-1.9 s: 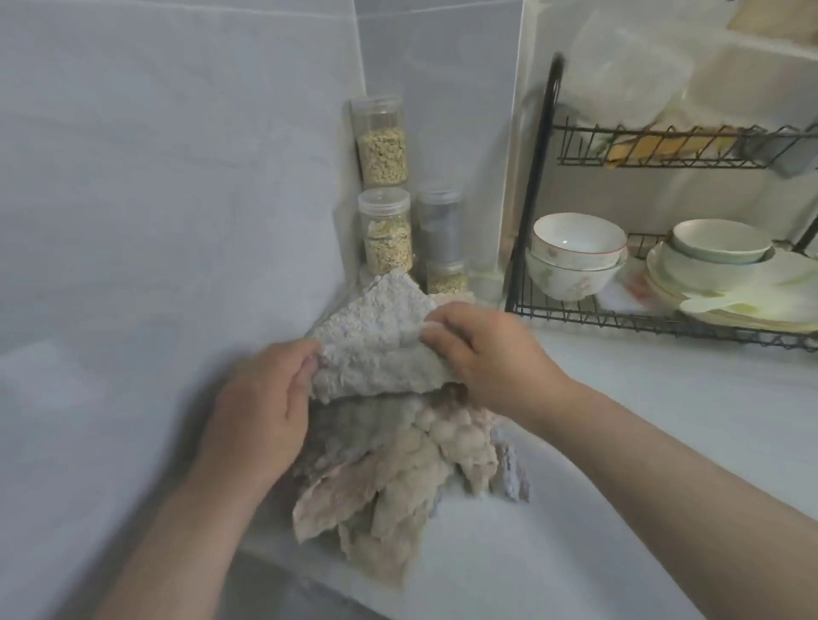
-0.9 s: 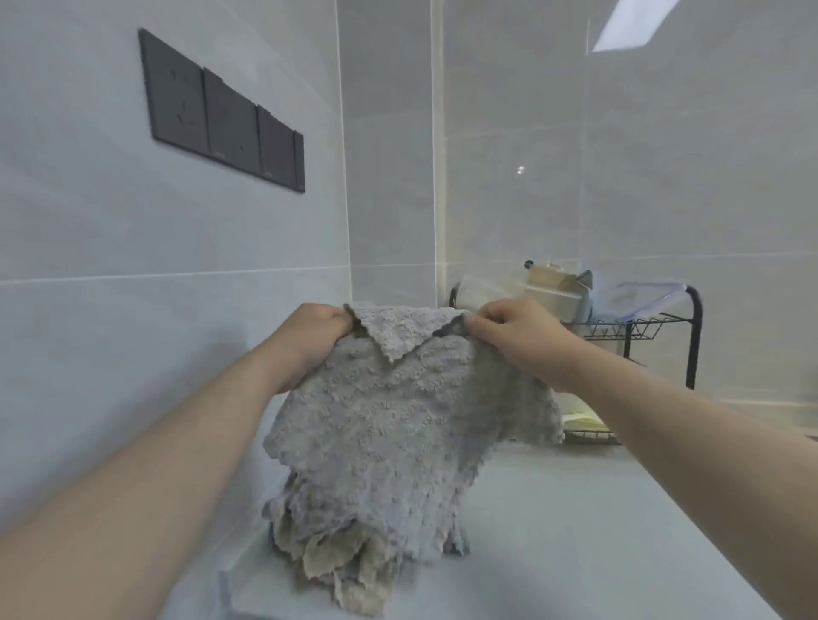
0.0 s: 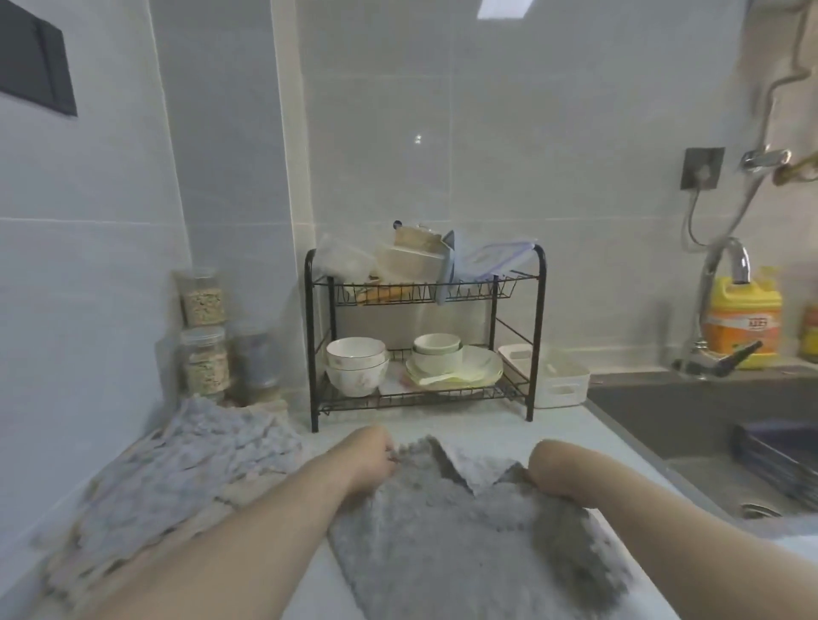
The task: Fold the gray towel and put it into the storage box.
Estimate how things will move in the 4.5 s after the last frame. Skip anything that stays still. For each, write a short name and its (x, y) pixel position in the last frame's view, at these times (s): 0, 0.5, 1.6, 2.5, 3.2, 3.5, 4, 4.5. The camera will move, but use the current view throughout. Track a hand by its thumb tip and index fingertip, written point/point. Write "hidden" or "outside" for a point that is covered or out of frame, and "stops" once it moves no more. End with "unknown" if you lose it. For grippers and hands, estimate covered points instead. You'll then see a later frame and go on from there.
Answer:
gray towel: (473, 537) (468, 546) (462, 505) (471, 561) (472, 568) (467, 551) (479, 530) (521, 527)
left hand: (396, 464)/(384, 470) (479, 556)/(441, 483) (387, 423)/(397, 418) (355, 587)/(360, 584) (386, 605)/outside (473, 600)/(454, 506) (467, 562)/(447, 496) (550, 573)/(487, 477)
right hand: (537, 461)/(547, 472) (474, 518)/(464, 495) (521, 414)/(514, 417) (590, 588)/(602, 596) (597, 599)/outside (482, 558)/(486, 510) (552, 493)/(569, 501) (593, 491)/(593, 482)

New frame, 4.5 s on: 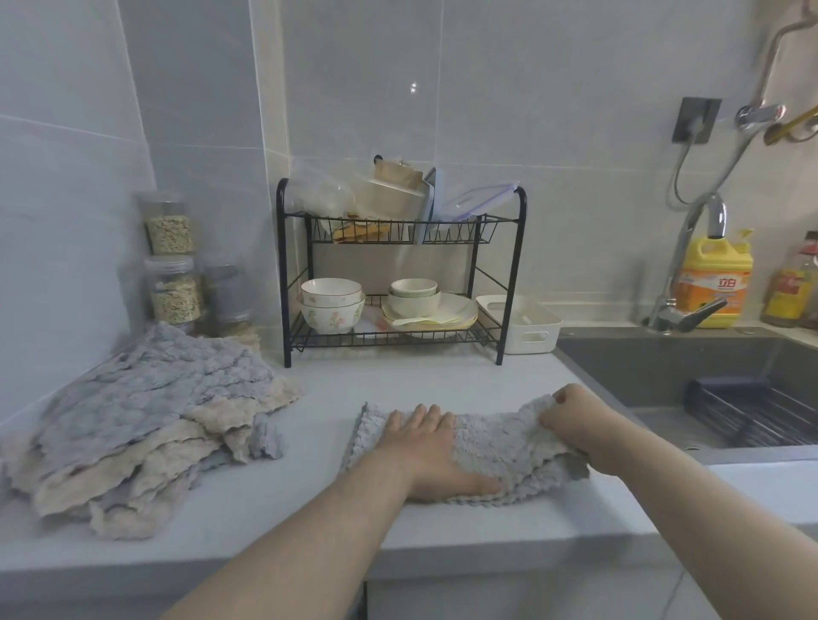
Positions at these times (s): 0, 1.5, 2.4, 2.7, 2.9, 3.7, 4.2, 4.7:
gray towel: (478, 450) (411, 448) (419, 461) (424, 418) (435, 423) (443, 408) (438, 416) (431, 427)
left hand: (499, 486)/(450, 407) (366, 410)/(381, 391) (421, 436)/(418, 420) (398, 390)/(408, 389) (406, 421)/(418, 402) (411, 405)/(413, 396) (389, 383)/(409, 397) (412, 449)/(409, 389)
right hand: (548, 419)/(549, 413) (428, 407)/(427, 403) (448, 439)/(427, 410) (447, 421)/(452, 423) (468, 413)/(462, 398) (471, 420)/(466, 394) (487, 409)/(473, 411) (464, 453)/(460, 399)

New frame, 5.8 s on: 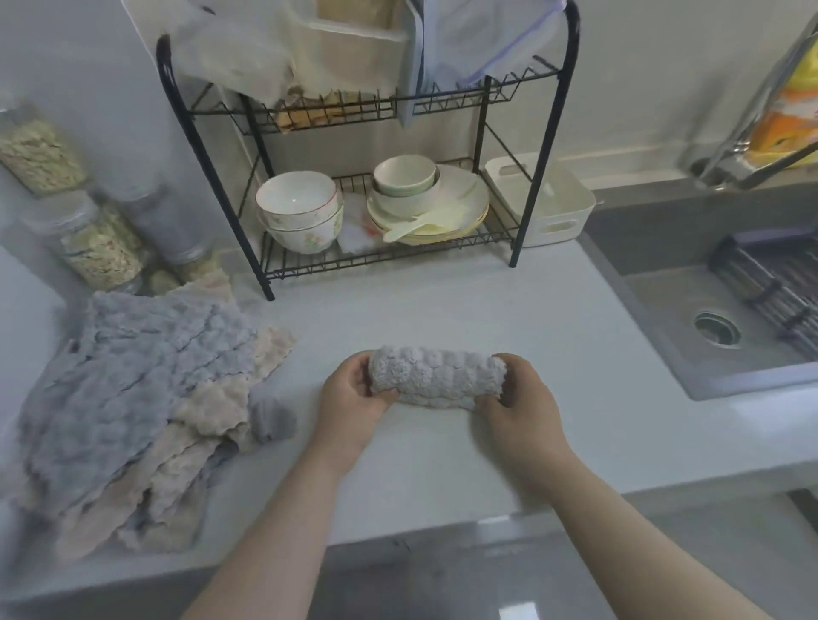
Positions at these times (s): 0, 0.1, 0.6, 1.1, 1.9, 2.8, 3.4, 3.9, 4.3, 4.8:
gray towel: (437, 377) (436, 376) (666, 257) hidden hidden outside outside outside outside outside
left hand: (398, 393)/(393, 358) (399, 388)/(394, 355) (658, 262)/(619, 219) unknown
right hand: (484, 401)/(479, 367) (482, 396)/(476, 368) (773, 304)/(757, 267) unknown

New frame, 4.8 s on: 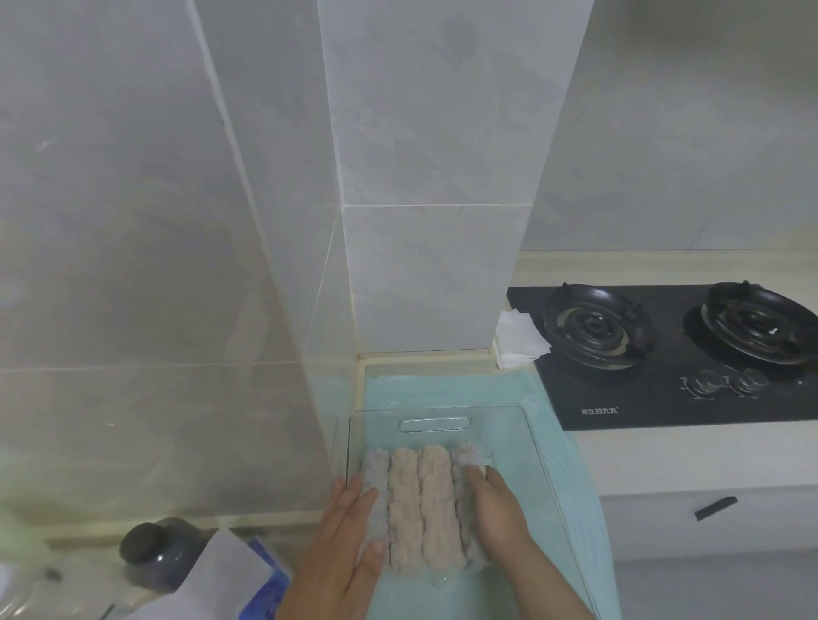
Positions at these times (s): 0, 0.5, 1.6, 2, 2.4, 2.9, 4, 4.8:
gray towel: (469, 501) (471, 483) (497, 532) (497, 532) hidden hidden hidden hidden
right hand: (471, 466)/(461, 478) (463, 483)/(472, 498) outside unknown

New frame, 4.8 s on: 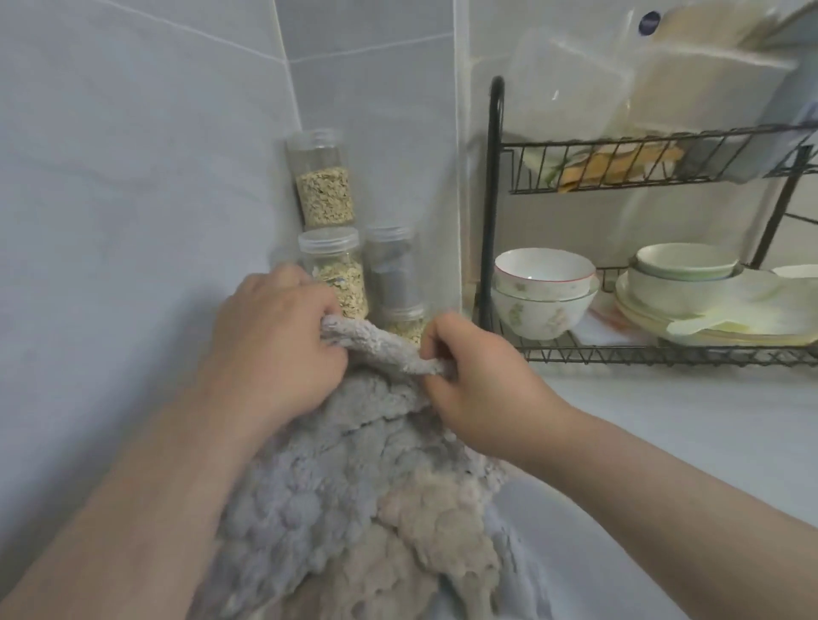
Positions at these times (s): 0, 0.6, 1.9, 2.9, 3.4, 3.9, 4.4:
gray towel: (339, 435) outside (774, 618) outside outside outside outside
left hand: (332, 338)/(339, 324) (422, 412)/(467, 254) (766, 561)/(728, 458) (683, 539)/(708, 554) outside outside outside/(760, 591)
right hand: (425, 368)/(422, 359) outside/(773, 352) outside/(796, 455) outside outside outside outside

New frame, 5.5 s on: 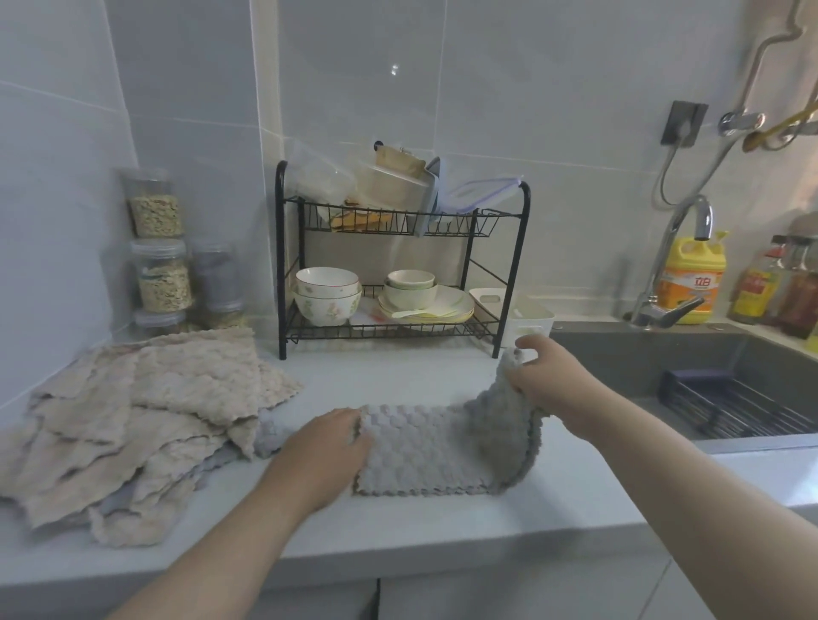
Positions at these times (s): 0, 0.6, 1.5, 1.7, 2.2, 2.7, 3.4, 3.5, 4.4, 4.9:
gray towel: (450, 441) (399, 454) (411, 439) (425, 453) (436, 422) (446, 422) (444, 427) (444, 429) (439, 419) (440, 406)
left hand: (366, 431)/(367, 434) (354, 436)/(351, 455) (389, 430)/(391, 395) (425, 430)/(417, 384) (422, 419)/(418, 393) (409, 425)/(418, 397) (419, 438)/(418, 383) (420, 450)/(422, 386) (398, 420)/(398, 399) (403, 420)/(405, 395)
right hand: (505, 358)/(505, 343) (379, 414)/(394, 425) (449, 445)/(463, 454) (464, 446)/(444, 420) (466, 428)/(461, 423) (474, 435)/(466, 402) (477, 445)/(474, 388) (468, 451)/(475, 387) (481, 432)/(472, 411) (482, 422)/(474, 407)

